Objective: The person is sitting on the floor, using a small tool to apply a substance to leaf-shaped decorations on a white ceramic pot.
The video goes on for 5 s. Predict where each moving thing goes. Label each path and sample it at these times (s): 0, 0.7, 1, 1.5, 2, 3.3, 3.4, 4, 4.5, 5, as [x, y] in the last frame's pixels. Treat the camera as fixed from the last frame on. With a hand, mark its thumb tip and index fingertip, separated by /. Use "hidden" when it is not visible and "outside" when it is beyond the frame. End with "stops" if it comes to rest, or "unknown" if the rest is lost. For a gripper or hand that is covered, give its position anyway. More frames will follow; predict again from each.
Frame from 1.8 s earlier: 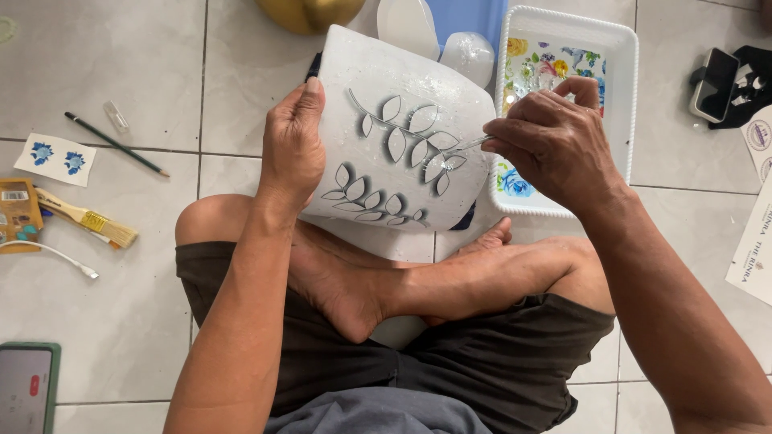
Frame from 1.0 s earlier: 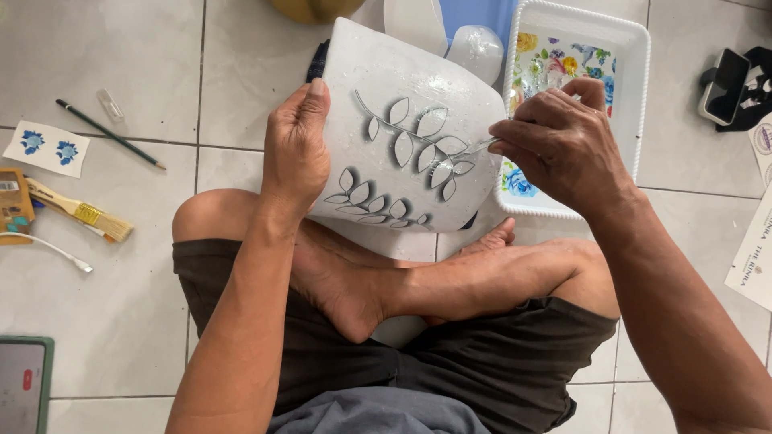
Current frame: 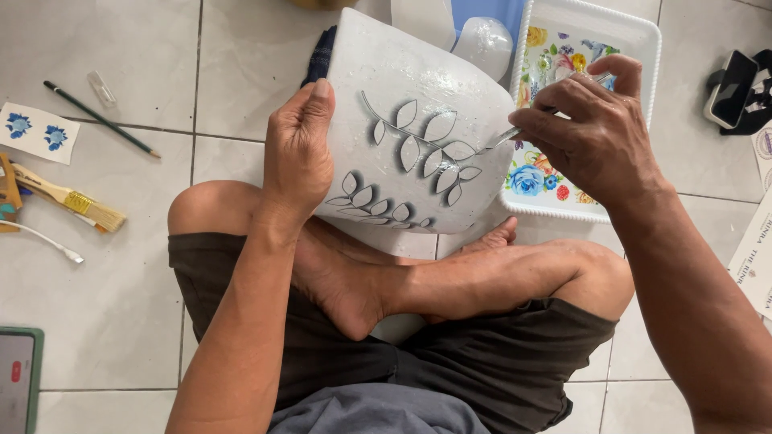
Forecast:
thin metal craft knife: [526, 123] [540, 124] [508, 137] [495, 135] [501, 136] [491, 141] [491, 140] [489, 139] [490, 136] [496, 136]
right hand: [509, 123]/[515, 125] [528, 126]/[535, 121] [499, 138]/[499, 135] [487, 129]/[484, 132] [495, 132]/[495, 131] [485, 134]/[482, 134] [485, 132]/[483, 131] [481, 134]/[481, 134] [490, 123]/[483, 129] [491, 127]/[492, 129]

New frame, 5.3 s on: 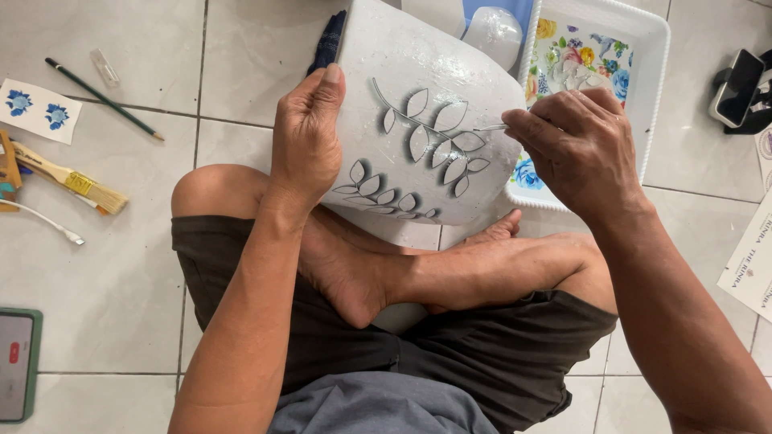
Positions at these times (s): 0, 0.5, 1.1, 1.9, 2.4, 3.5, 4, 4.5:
thin metal craft knife: [511, 127] [514, 131] [515, 139] [518, 148] [517, 153] [525, 171] [508, 107] [503, 109]
right hand: [506, 120]/[508, 121] [510, 130]/[509, 128] [514, 140]/[512, 137] [514, 147]/[516, 144] [517, 151]/[518, 150] [529, 170]/[534, 180] [506, 93]/[494, 107] [499, 93]/[485, 112]

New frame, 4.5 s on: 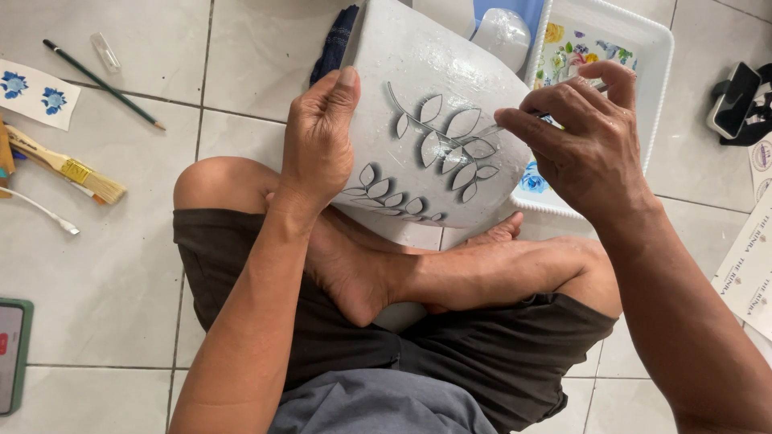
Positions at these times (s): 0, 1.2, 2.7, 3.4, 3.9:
white ceramic pot with leaf decorations: [435, 112] [430, 111] [418, 99] stops
thin metal craft knife: [517, 118] [517, 113] [522, 85] [517, 78] [524, 66]
right hand: [514, 101]/[499, 120] [521, 93]/[498, 118] [505, 77]/[497, 101] [503, 76]/[491, 95] [510, 52]/[500, 85]

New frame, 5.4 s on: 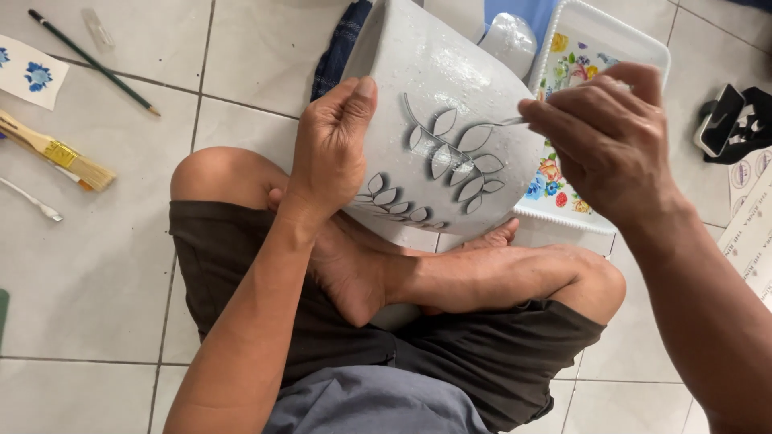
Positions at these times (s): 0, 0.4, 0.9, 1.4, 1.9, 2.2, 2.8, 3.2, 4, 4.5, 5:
thin metal craft knife: [540, 118] [523, 87] [508, 78] [508, 78] [513, 73] [512, 74] [511, 71] [522, 74] [529, 99] [531, 109] [532, 119]
right hand: [525, 112]/[519, 117] [486, 91]/[482, 109] [476, 81]/[476, 103] [470, 85]/[478, 106] [488, 68]/[482, 95] [488, 67]/[483, 94] [489, 66]/[479, 91] [509, 59]/[489, 90] [519, 89]/[510, 103] [529, 96]/[515, 112] [526, 112]/[520, 118]

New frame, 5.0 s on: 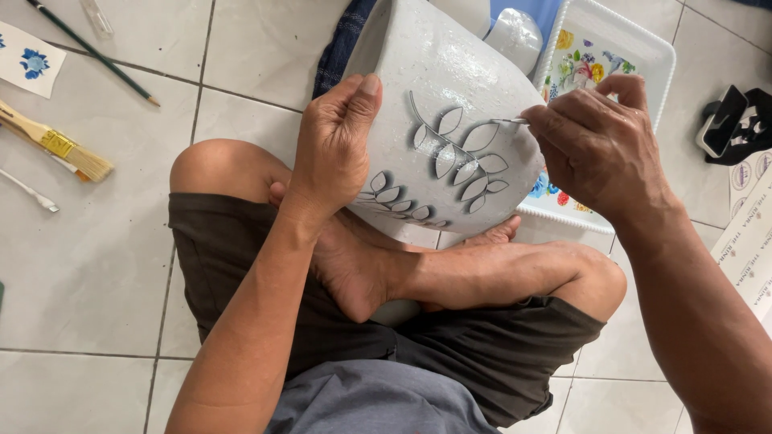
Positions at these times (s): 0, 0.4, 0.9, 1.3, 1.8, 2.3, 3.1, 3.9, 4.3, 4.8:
white ceramic pot with leaf decorations: [442, 111] [442, 111] [442, 111] [440, 110] [434, 107] [436, 109] [434, 109] [435, 109] [435, 108] [427, 105]
thin metal craft knife: [538, 121] [534, 129] [541, 132] [559, 125] [499, 151] [484, 159] [482, 158] [488, 158] [491, 159] [507, 109]
right hand: [532, 113]/[526, 119] [532, 124]/[524, 125] [539, 126]/[530, 128] [556, 116]/[548, 122] [495, 150]/[495, 157] [489, 156]/[486, 161] [486, 156]/[483, 159] [493, 155]/[488, 160] [496, 155]/[493, 163] [496, 86]/[486, 117]

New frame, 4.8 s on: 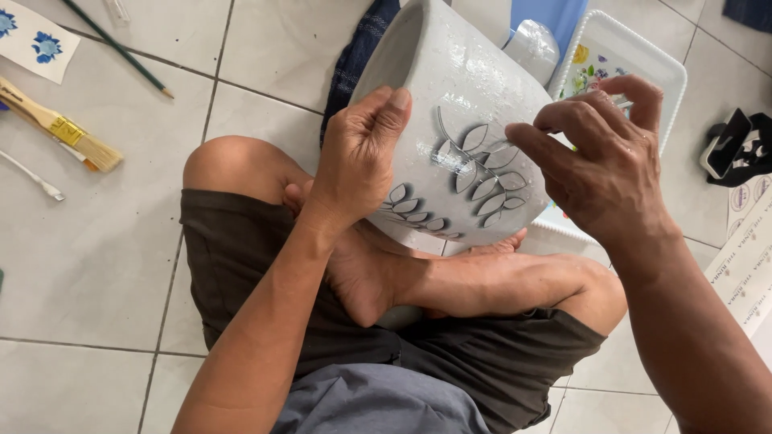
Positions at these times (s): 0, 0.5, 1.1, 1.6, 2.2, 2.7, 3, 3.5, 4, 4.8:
white ceramic pot with leaf decorations: [456, 123] [456, 122] [456, 114] [470, 106] [466, 102] [464, 99] [461, 95] [456, 93] [452, 89] [445, 83]
thin metal craft knife: [533, 130] [533, 130] [539, 135] [561, 120] [561, 108] [559, 97] [558, 86] [566, 59] [546, 43] [527, 19]
left hand: [405, 95]/[378, 141] [404, 94]/[377, 140] [406, 97]/[384, 146] [408, 104]/[388, 155] [406, 108]/[389, 156] [405, 111]/[393, 158] [404, 110]/[389, 159] [406, 111]/[397, 159] stops
right hand: [524, 107]/[511, 137] [529, 109]/[513, 136] [523, 131]/[510, 137] [546, 133]/[522, 125] [546, 122]/[523, 117] [548, 119]/[521, 103] [537, 110]/[519, 98] [521, 95]/[532, 97] [514, 81]/[518, 80] [508, 63]/[502, 62]

